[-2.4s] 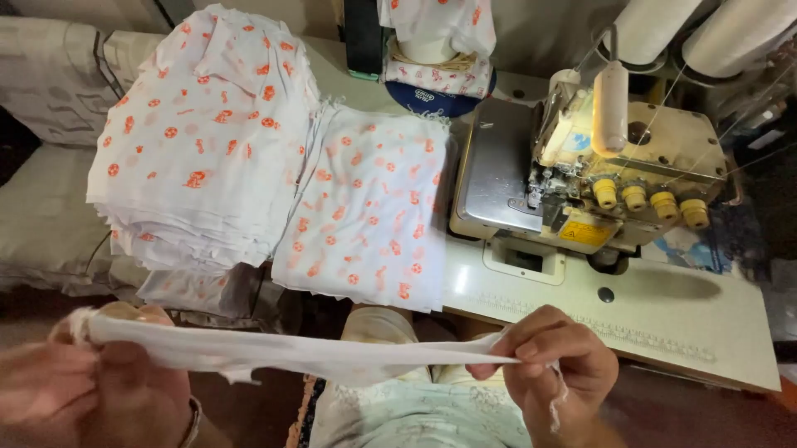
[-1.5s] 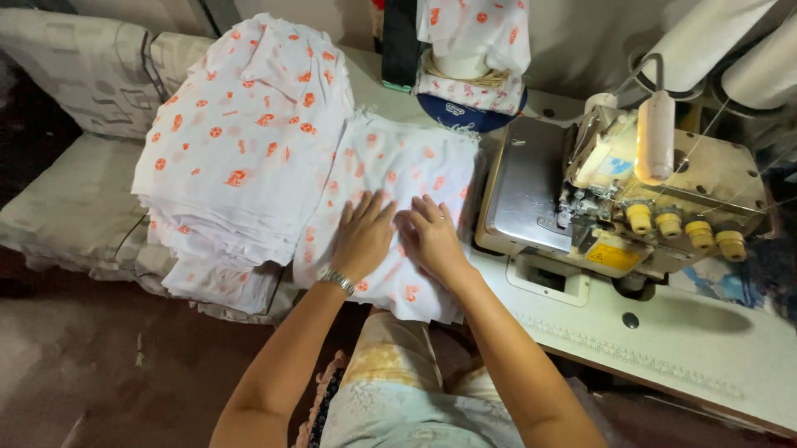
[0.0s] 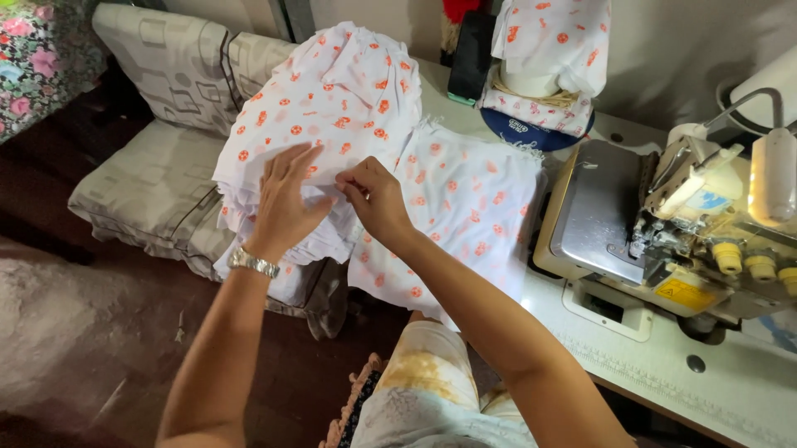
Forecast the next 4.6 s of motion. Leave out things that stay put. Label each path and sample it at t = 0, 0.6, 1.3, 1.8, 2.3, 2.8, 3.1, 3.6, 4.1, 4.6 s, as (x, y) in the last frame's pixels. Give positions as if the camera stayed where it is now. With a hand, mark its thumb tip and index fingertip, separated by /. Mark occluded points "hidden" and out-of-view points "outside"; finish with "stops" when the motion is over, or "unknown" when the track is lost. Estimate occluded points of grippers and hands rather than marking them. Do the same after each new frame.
white cloth piece with orange print: (321, 115) (320, 114) (126, 76) (325, 32) (311, 100) (324, 101) (324, 101) (325, 115) (325, 114) (324, 108)
left hand: (332, 200)/(320, 147) (282, 135)/(294, 134) (38, 64)/(55, 29) (32, 65)/(49, 44) (178, 112)/(189, 103) (314, 171)/(323, 169) (322, 181)/(323, 178) (325, 214)/(333, 211) (324, 190)/(327, 187) (322, 186)/(325, 183)
right hand: (340, 184)/(337, 179) (342, 194)/(330, 183) (347, 212)/(325, 194) (349, 220)/(323, 197) (349, 220)/(324, 195) (359, 214)/(339, 178) (361, 216)/(340, 177) (376, 215)/(366, 195) (360, 200)/(360, 187) (332, 190)/(335, 185)

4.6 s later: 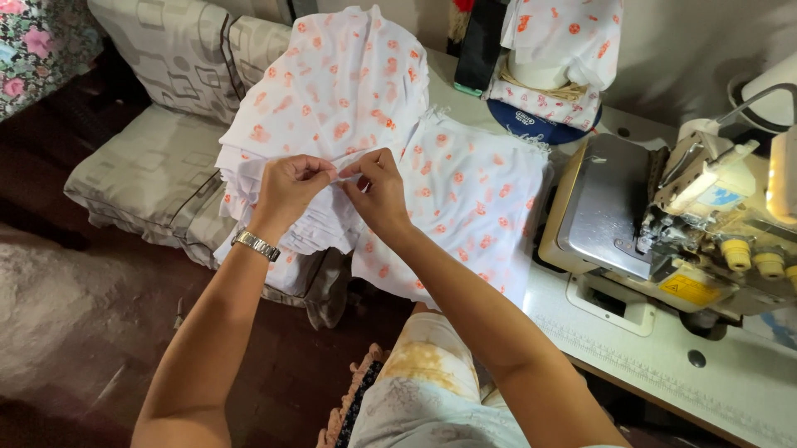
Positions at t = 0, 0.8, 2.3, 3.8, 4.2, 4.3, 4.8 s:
white cloth piece with orange print: (334, 93) (335, 87) (336, 80) hidden (481, 220) (518, 251) (585, 258)
left hand: (332, 174)/(335, 171) (324, 154)/(325, 146) (315, 145)/(314, 97) unknown
right hand: (342, 178)/(345, 174) (339, 158)/(340, 152) (338, 123)/(343, 114) (434, 201)/(429, 181) (610, 259)/(628, 211) (596, 293)/(654, 240) (622, 340)/(608, 320)

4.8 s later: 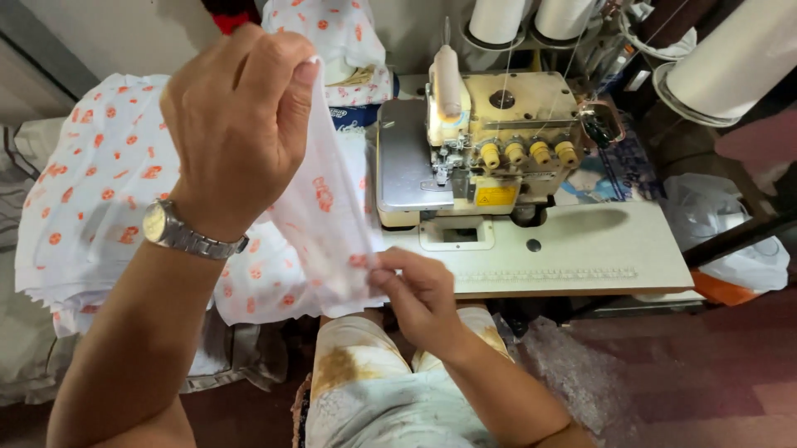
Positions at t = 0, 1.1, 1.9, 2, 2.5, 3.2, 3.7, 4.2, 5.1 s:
white cloth piece with orange print: (318, 218) (362, 246) (338, 230) (332, 229) (359, 249) (365, 273) (390, 251) (387, 252) (394, 253)
left hand: (305, 56)/(305, 58) (366, 154)/(366, 153) (293, 112)/(297, 109) (280, 110)/(283, 107) (254, 168)/(262, 175) (331, 142)/(335, 141) (423, 161)/(424, 161) (419, 160)/(423, 161) (431, 166)/(431, 169)
right hand: (375, 268)/(361, 258) (374, 266)/(380, 260) (404, 286)/(395, 285) (411, 285)/(401, 282) (490, 262)/(505, 263) (444, 328)/(455, 335) (436, 255)/(454, 243) (421, 227)/(432, 225) (430, 232)/(437, 227)

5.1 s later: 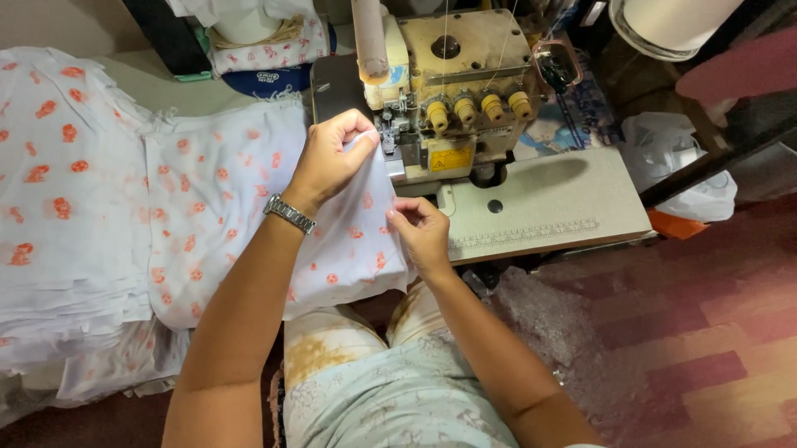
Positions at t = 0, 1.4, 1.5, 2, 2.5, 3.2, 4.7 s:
white cloth piece with orange print: (346, 239) (357, 247) (357, 248) (355, 249) (354, 248) (362, 247) (346, 249)
right hand: (385, 210)/(393, 202) (387, 192)/(395, 192) (386, 194)/(395, 191) (384, 196)/(393, 194) (385, 195)/(395, 191) (395, 191)/(404, 187) (399, 253)/(406, 248)

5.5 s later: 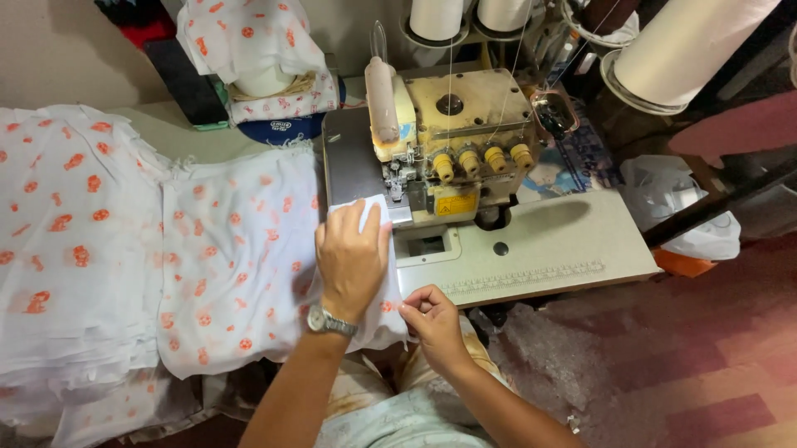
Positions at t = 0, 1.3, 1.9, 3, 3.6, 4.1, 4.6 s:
white cloth piece with orange print: (355, 292) (363, 276) (333, 285) (325, 289) (317, 292) (323, 292) (307, 291)
left hand: (388, 222)/(376, 209) (388, 224)/(326, 171) (262, 285)/(259, 250) (357, 355)/(365, 345) (337, 318)/(341, 311) (298, 305)/(299, 300) (306, 326)/(310, 312)
right hand: (400, 305)/(409, 307) (408, 303)/(411, 284) (394, 345)/(385, 346) (390, 343)/(378, 322) (346, 316)/(347, 287) (323, 359)/(326, 364) (314, 319)/(317, 317)

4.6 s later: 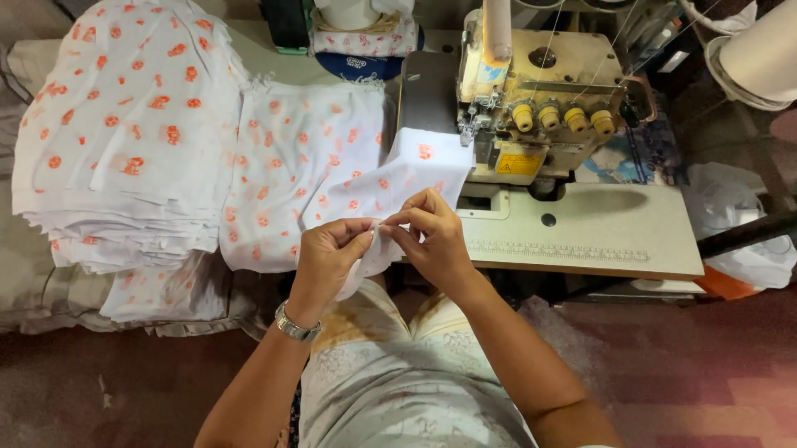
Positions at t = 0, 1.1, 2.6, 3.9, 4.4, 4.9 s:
white cloth piece with orange print: (380, 199) (387, 211) (392, 229) (397, 229) (404, 213) (427, 204)
left hand: (371, 232)/(375, 222) (398, 269)/(399, 271) (441, 341)/(433, 342) (431, 343)/(430, 341) (402, 246)/(403, 244) (444, 157)/(442, 159)
right hand: (383, 224)/(386, 222) (445, 223)/(459, 215) (442, 256)/(450, 253) (462, 256)/(457, 256) (449, 263)/(450, 255) (449, 262)/(452, 258)

